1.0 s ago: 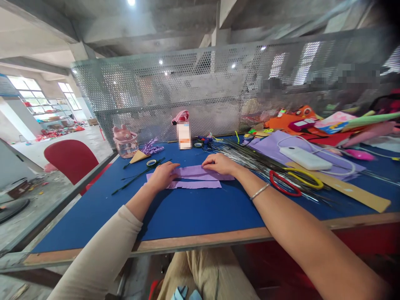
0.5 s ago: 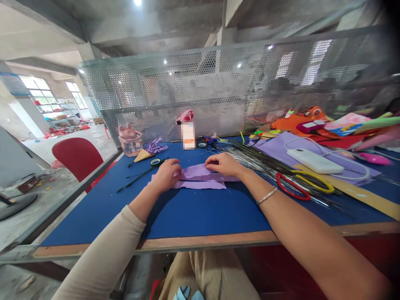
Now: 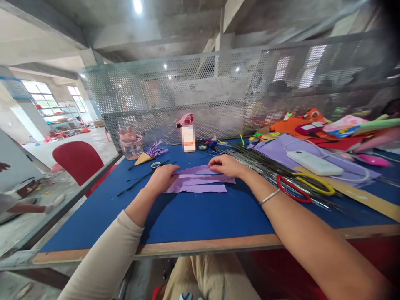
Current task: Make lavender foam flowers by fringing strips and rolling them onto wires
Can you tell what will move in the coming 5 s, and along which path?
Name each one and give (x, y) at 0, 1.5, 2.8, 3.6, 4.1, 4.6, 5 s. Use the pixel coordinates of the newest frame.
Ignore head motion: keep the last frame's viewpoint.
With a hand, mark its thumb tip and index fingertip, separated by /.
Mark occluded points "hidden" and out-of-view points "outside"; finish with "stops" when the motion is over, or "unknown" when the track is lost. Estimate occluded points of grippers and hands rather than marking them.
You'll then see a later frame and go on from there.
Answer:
stack of lavender strips: (196, 177) (192, 187) (196, 184) (197, 188) (194, 190) stops
left hand: (177, 174)/(180, 170) (159, 193)/(167, 190) (181, 183)/(180, 173) (181, 197)/(182, 192) (179, 185)/(191, 177) (182, 192)/(184, 192) (178, 201)/(177, 192)
right hand: (211, 168)/(209, 169) (219, 197)/(214, 191) (213, 178)/(208, 174) (221, 182)/(224, 181) (213, 182)/(212, 186) (217, 194)/(215, 197) (213, 195)/(213, 195)

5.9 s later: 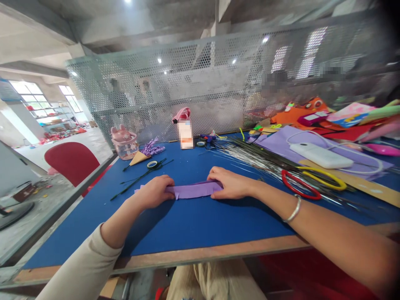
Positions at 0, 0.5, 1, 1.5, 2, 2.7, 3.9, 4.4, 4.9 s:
stack of lavender strips: (189, 191) (190, 187) (188, 186) (191, 186) (184, 183) (192, 185) (190, 185) (191, 186) (229, 154)
red and yellow scissors: (301, 179) (301, 179) (301, 179) (301, 179) (300, 181) (299, 184) (276, 180) (278, 159) (313, 115)
left hand: (174, 193)/(173, 191) (175, 192)/(174, 188) (188, 190)/(186, 187) (189, 189)/(187, 188) (178, 183)/(176, 185) (176, 188)/(172, 196) (174, 190)/(175, 188) (175, 189)/(175, 189) (223, 152)/(221, 154)
right hand: (212, 194)/(209, 186) (214, 188)/(210, 185) (223, 152)/(215, 150) (214, 162)/(204, 154) (211, 175)/(210, 178) (284, 173)/(283, 167) (275, 177)/(268, 177) (271, 157)/(271, 160) (306, 119)/(307, 117)

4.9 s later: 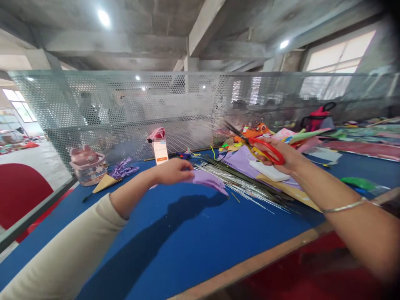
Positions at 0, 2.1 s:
stack of lavender strips: (199, 178) (185, 177)
red and yellow scissors: (256, 146) (227, 174)
left hand: (193, 176)/(192, 177) (181, 169)/(184, 173)
right hand: (253, 146)/(254, 144) (207, 176)/(199, 168)

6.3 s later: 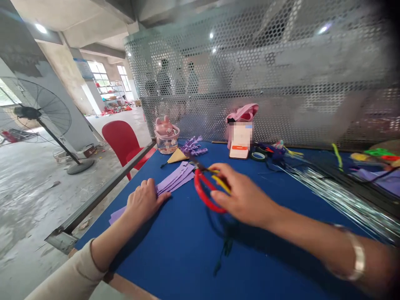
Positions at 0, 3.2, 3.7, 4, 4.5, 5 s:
stack of lavender strips: (168, 183) (158, 189) stops
single lavender strip: hidden (175, 213) (200, 184) (216, 166) (244, 135) (260, 195)
red and yellow scissors: (206, 182) (162, 189) (169, 196) (169, 195) (170, 195) (174, 197)
left hand: (170, 192)/(155, 190) (162, 178)/(155, 185) (171, 188)/(163, 195) (168, 187)/(164, 191) (167, 183)/(164, 183) (184, 187)/(185, 180)
right hand: (216, 191)/(208, 171) (175, 171)/(175, 173) unknown

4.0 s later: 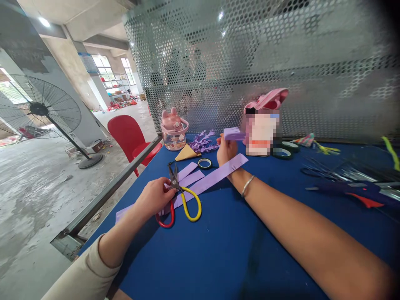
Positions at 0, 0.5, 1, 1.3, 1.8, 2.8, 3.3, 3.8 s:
single lavender strip: (233, 167) (271, 127) (292, 204) (311, 270) (294, 252) (264, 248) (279, 237) (246, 265)
blue hot glue gun: (366, 194) (366, 194) (366, 194) (366, 194) (366, 194) (366, 194) (371, 188) outside
bunch of green wire stems: (258, 246) (258, 246) (258, 246) (260, 242) (217, 208) (208, 206) stops
left hand: (176, 188)/(171, 192) (176, 184)/(171, 183) (196, 191)/(197, 181) (274, 223)/(262, 209) (256, 194)/(250, 193) (282, 263)/(278, 245) (270, 245)/(277, 242) (254, 222)/(248, 216)

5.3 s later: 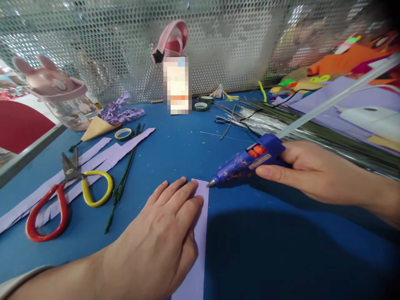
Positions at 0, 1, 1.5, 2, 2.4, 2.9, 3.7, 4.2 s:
single lavender strip: (199, 246) (199, 246) (199, 246) (199, 246) (199, 246) (199, 246) (199, 246) outside
blue hot glue gun: (251, 158) (255, 163) (249, 142) (266, 116) (269, 124) stops
bunch of green wire stems: (124, 179) (124, 179) (124, 179) (124, 179) (124, 179) (152, 163) (151, 168) (151, 168)
single green wire stem: hidden hidden hidden hidden hidden (171, 150) (245, 172) (346, 221)
left hand: (189, 229)/(208, 202) (188, 227)/(205, 201) (186, 227)/(201, 205) (188, 226)/(198, 204) (190, 235)/(193, 209) (191, 237)/(192, 209) (197, 239)/(201, 204) outside/(214, 213)
right hand: (253, 170)/(238, 165) (259, 174)/(263, 181) (255, 149)/(252, 151) (271, 114)/(283, 122) (147, 151)/(153, 157) (159, 144)/(165, 145) (285, 193)/(261, 178) (373, 179)/(352, 176)

